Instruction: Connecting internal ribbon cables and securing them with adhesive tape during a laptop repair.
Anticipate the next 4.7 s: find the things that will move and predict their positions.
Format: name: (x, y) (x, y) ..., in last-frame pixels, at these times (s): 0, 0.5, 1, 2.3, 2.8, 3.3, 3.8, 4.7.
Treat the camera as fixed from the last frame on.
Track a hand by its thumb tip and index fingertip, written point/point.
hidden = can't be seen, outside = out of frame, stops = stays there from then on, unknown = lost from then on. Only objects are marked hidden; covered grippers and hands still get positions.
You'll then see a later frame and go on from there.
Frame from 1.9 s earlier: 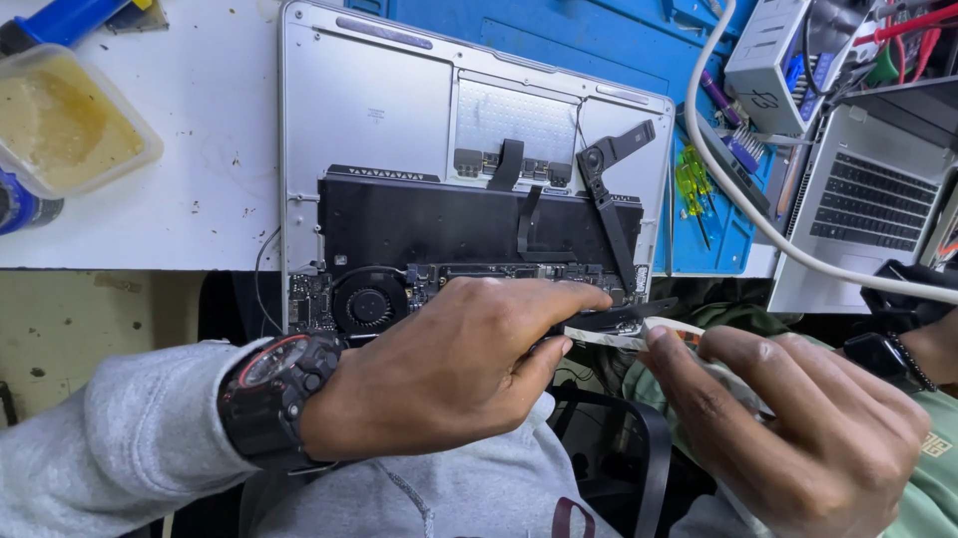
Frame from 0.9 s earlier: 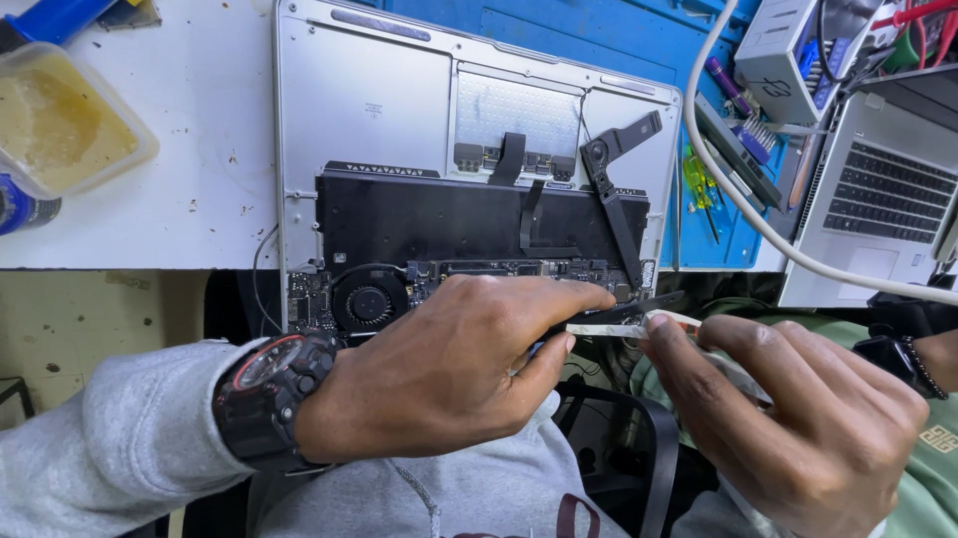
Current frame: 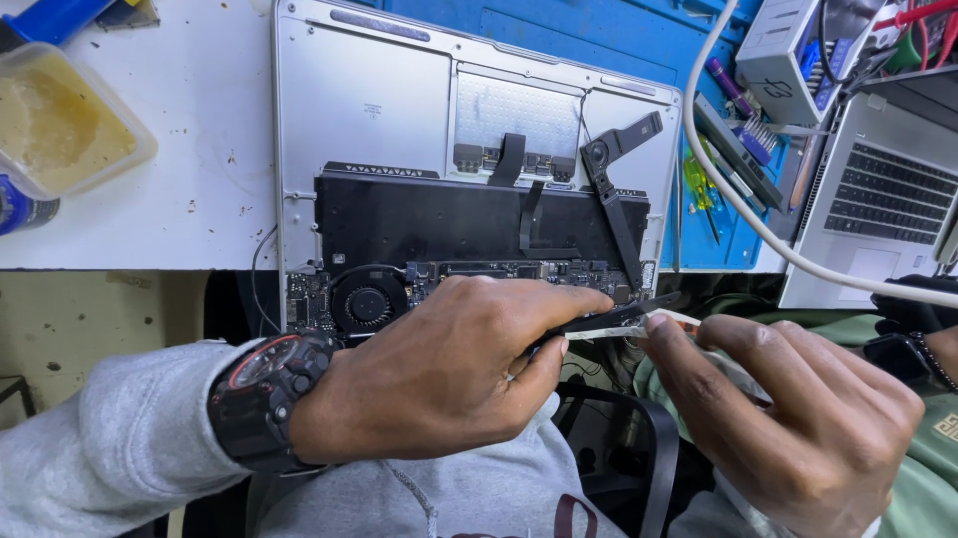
roll of white adhesive tape: (716, 362) (711, 360) (712, 362) (775, 294) (769, 292) (763, 289) (751, 297) (718, 318)
black laptop speaker module: (591, 321) (588, 321) (590, 322) (547, 335) (551, 339) (549, 340) (543, 328) (580, 364)
left hand: (565, 344)/(613, 302) (562, 345)/(611, 301) (570, 338)/(612, 305) (586, 339)/(628, 304) (593, 339)/(633, 304) (590, 340)/(633, 305) (594, 330)/(605, 316) (625, 351)/(597, 331)
right hand: (654, 329)/(648, 330) (655, 323)/(646, 329) (652, 323)/(647, 331) (697, 315)/(718, 303) (687, 315)/(710, 283) (684, 309)/(704, 278) (692, 308)/(684, 286) (660, 368)/(642, 315)

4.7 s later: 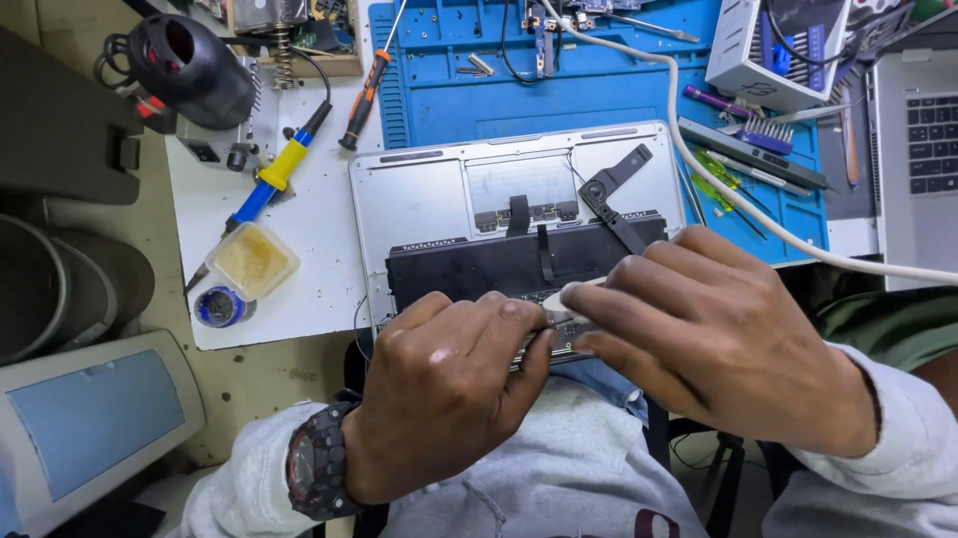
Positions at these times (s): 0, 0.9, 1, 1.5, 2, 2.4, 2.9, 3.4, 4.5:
roll of white adhesive tape: (629, 291) (677, 304) (679, 301) (691, 297) (712, 279) (729, 278) (711, 254) (611, 234) (551, 256)
black laptop speaker module: (524, 344) (488, 308) (489, 306) (489, 317) (483, 319) (535, 318) (516, 353) (474, 441) (485, 433)
left hand: (554, 328)/(536, 319) (522, 295)/(508, 290) (519, 297)/(512, 287) (526, 296)/(520, 281) (534, 297)/(528, 286) (533, 314)/(522, 336) (552, 326)/(545, 318) (530, 345)/(529, 357) (529, 360)/(530, 373)
right hand: (586, 337)/(573, 301) (568, 382)/(603, 376) (571, 379)/(605, 375) (580, 369)/(613, 376) (595, 340)/(629, 348) (621, 379)/(662, 367) (620, 347)/(665, 336) (569, 308)/(608, 308) (753, 174)/(763, 169)

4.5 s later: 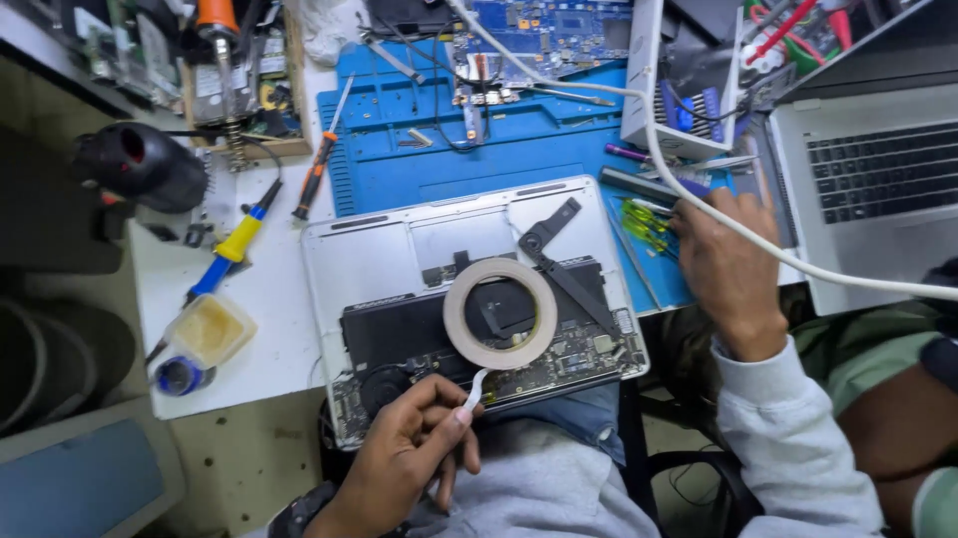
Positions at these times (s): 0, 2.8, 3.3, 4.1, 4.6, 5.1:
black laptop speaker module: (430, 486) hidden hidden (384, 524) (383, 521) (374, 516)
silver craft knife: hidden hidden hidden (584, 419) (538, 445) (633, 378)

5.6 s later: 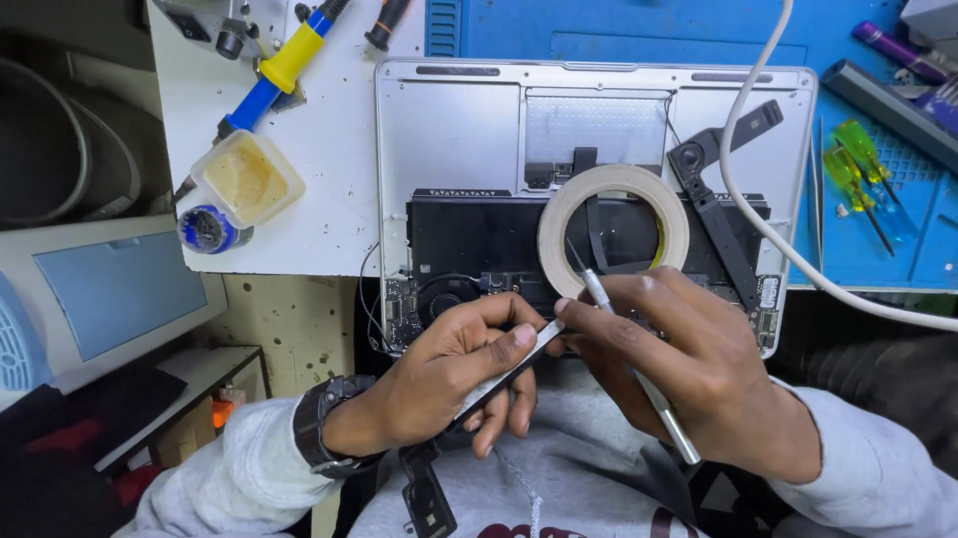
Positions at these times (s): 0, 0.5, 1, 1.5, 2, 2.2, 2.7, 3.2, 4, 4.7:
black laptop speaker module: (446, 433) (486, 390) (489, 384) (493, 378) (424, 477) (416, 467) (430, 431) (446, 393) (517, 371) (455, 451)
silver craft knife: (638, 368) (655, 372) (638, 374) (643, 357) (665, 364) (704, 354) (753, 404) (771, 343) (832, 355) (813, 268)
left hand: (537, 329)/(546, 356) (542, 379)/(555, 348) (536, 361)/(546, 347) (538, 357)/(532, 363) (554, 366)/(534, 387) (554, 348)/(549, 394) (532, 326)/(521, 381) (532, 304)/(556, 344) (605, 336)/(602, 388) (528, 390)/(535, 426)
right hand: (576, 333)/(565, 311) (583, 343)/(555, 330) (565, 344)/(564, 331) (564, 332)/(568, 321) (584, 338)/(563, 312) (635, 321)/(595, 295) (672, 346)/(631, 320) (756, 286)/(727, 276) (913, 273)/(879, 298) (825, 298)/(835, 310)

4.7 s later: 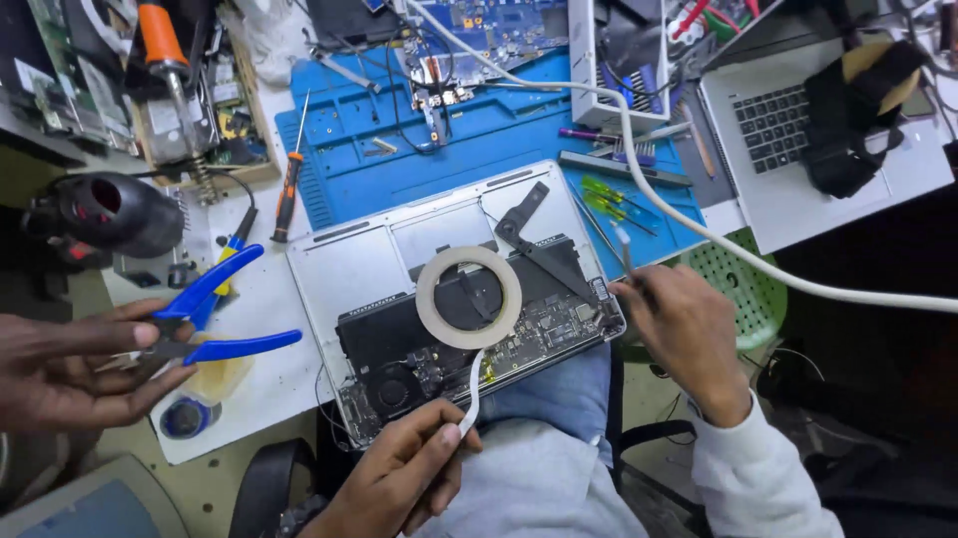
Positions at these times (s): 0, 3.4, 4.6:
black laptop speaker module: (427, 493) hidden (460, 444)
silver craft knife: (627, 266) (600, 232) (600, 232)
blue-handled flush cutters: (210, 321) (639, 345) (565, 446)
right hand: (616, 282)/(630, 286) (628, 361)/(635, 324) (566, 480)/(526, 423)

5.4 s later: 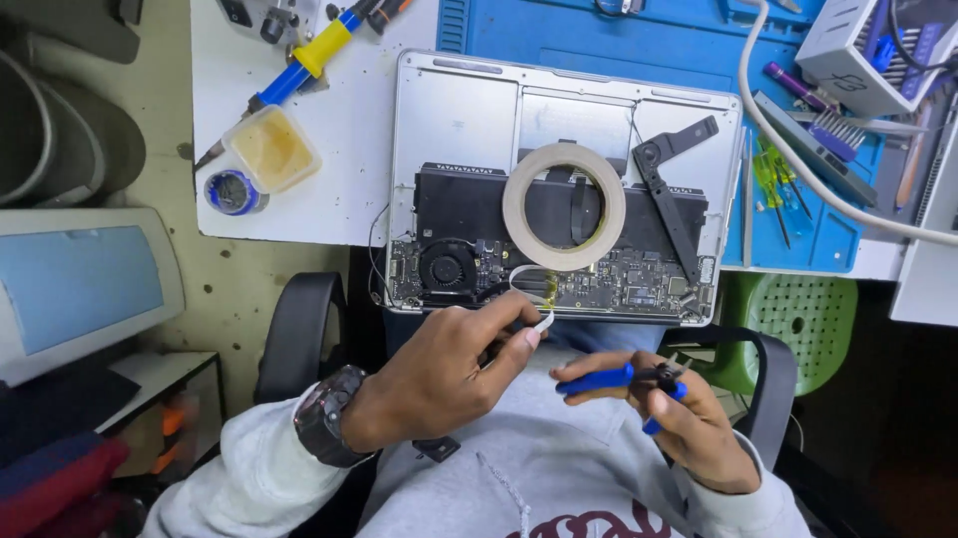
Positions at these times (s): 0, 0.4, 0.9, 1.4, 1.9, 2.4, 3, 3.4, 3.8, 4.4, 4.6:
black laptop speaker module: (472, 381) (462, 385) (454, 389) (440, 411) (430, 439) (424, 442) (420, 445) (419, 446) (420, 444) (444, 442) (462, 454)
blue-handled flush cutters: (636, 389) (577, 400) (570, 383) (577, 376) (580, 373) (579, 369) (582, 371) (580, 370) (590, 378) (638, 397) (646, 402)
left hand: (537, 336)/(532, 338) (525, 347)/(517, 351) (512, 343)/(538, 325) (513, 341)/(545, 318) (512, 341)/(544, 317) (512, 344)/(543, 318) (510, 347)/(539, 322) (509, 348)/(540, 323) (513, 347)/(537, 330) (542, 349)/(508, 376) (549, 347)/(517, 382)
right hand: (649, 397)/(647, 414) (563, 434)/(570, 388) (553, 413)/(542, 349) (567, 408)/(560, 334) (559, 393)/(565, 333) (562, 385)/(568, 331) (575, 384)/(574, 336) (563, 378)/(574, 338) (566, 397)/(579, 348) (617, 411)/(620, 366) (625, 419)/(626, 372)

